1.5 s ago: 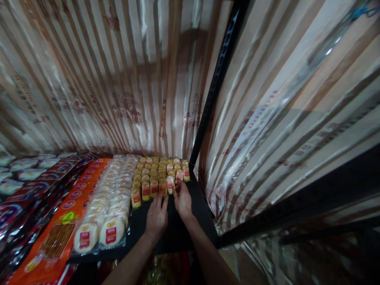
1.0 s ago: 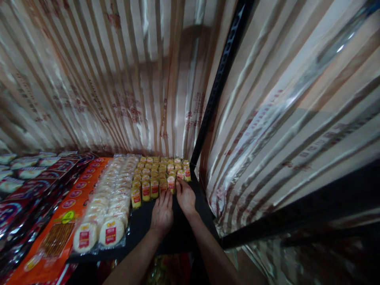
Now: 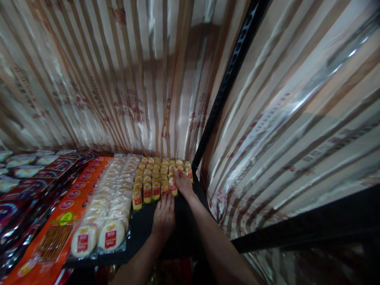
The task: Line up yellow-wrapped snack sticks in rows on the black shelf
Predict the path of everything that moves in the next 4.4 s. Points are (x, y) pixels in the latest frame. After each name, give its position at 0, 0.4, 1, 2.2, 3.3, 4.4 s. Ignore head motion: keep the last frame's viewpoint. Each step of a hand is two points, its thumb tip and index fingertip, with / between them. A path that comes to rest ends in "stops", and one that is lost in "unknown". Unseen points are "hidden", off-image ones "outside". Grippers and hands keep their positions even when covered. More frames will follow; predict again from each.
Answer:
right hand: (176, 169)/(174, 172) (184, 172)/(181, 173) (183, 185)/(183, 178) (182, 178)/(181, 171) (179, 173)/(180, 166) (178, 168)/(181, 161)

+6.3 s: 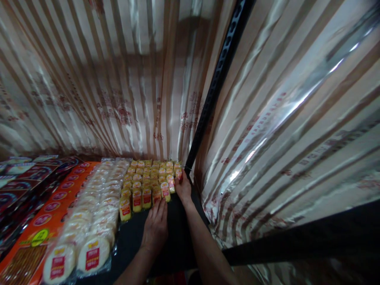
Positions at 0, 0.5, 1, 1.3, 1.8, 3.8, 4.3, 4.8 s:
right hand: (178, 178)/(182, 169) (181, 174)/(185, 168) (181, 172)/(183, 168) stops

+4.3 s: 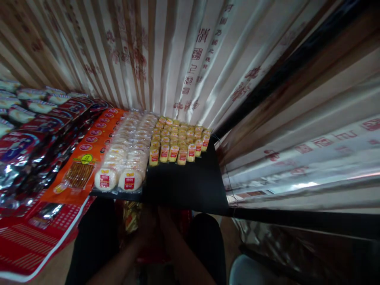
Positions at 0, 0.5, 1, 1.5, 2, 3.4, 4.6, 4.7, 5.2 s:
yellow-wrapped snack stick: hidden hidden (152, 231) (176, 213) (199, 181) (195, 156) (198, 161) (202, 160) (204, 151)
left hand: (154, 207)/(155, 204) (145, 222)/(145, 210) (148, 234)/(146, 218) (171, 216)/(169, 197) (194, 188)/(194, 173) (195, 169)/(197, 161) (197, 175)/(198, 167) (202, 173)/(203, 166) (207, 163)/(208, 157)

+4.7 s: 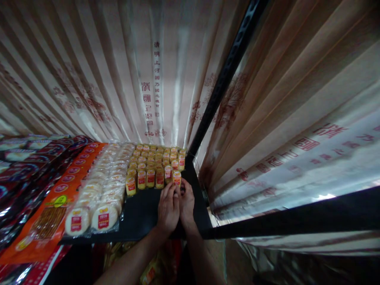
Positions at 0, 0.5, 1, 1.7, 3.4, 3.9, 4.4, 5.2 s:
yellow-wrapped snack stick: (177, 180) (179, 170) (177, 172) stops
left hand: (175, 194)/(177, 186) (180, 183)/(182, 176) (177, 186)/(179, 179) (175, 187)/(177, 180) (130, 245)/(135, 244) unknown
right hand: (178, 186)/(180, 180) (181, 178)/(182, 171) (179, 180)/(180, 173) (177, 177)/(179, 172) unknown

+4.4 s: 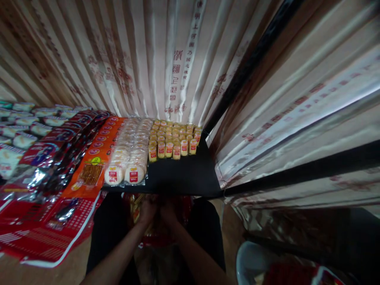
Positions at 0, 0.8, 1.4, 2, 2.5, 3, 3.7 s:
yellow-wrapped snack stick: hidden (159, 204) (163, 170) (163, 157) stops
left hand: (152, 201)/(154, 199) (154, 213)/(153, 200) (159, 178)/(160, 171) (160, 167)/(161, 160) (160, 166)/(162, 161) (159, 171)/(163, 166) unknown
right hand: (161, 203)/(157, 197) (162, 214)/(161, 205) (165, 173)/(165, 166) (165, 160)/(166, 155) (165, 160)/(166, 155) (171, 168)/(170, 163) (172, 210)/(168, 204)

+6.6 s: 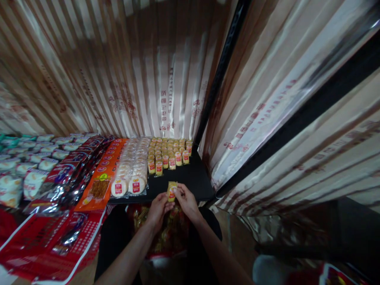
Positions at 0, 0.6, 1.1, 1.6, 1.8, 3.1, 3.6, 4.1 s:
yellow-wrapped snack stick: (172, 192) (173, 176) (167, 169) stops
left hand: (169, 195)/(169, 194) (167, 187)/(167, 181) (167, 176)/(168, 171) stops
right hand: (174, 190)/(172, 187) (173, 178)/(173, 172) (170, 169)/(169, 165) (169, 172)/(168, 171) (170, 174)/(166, 172) unknown

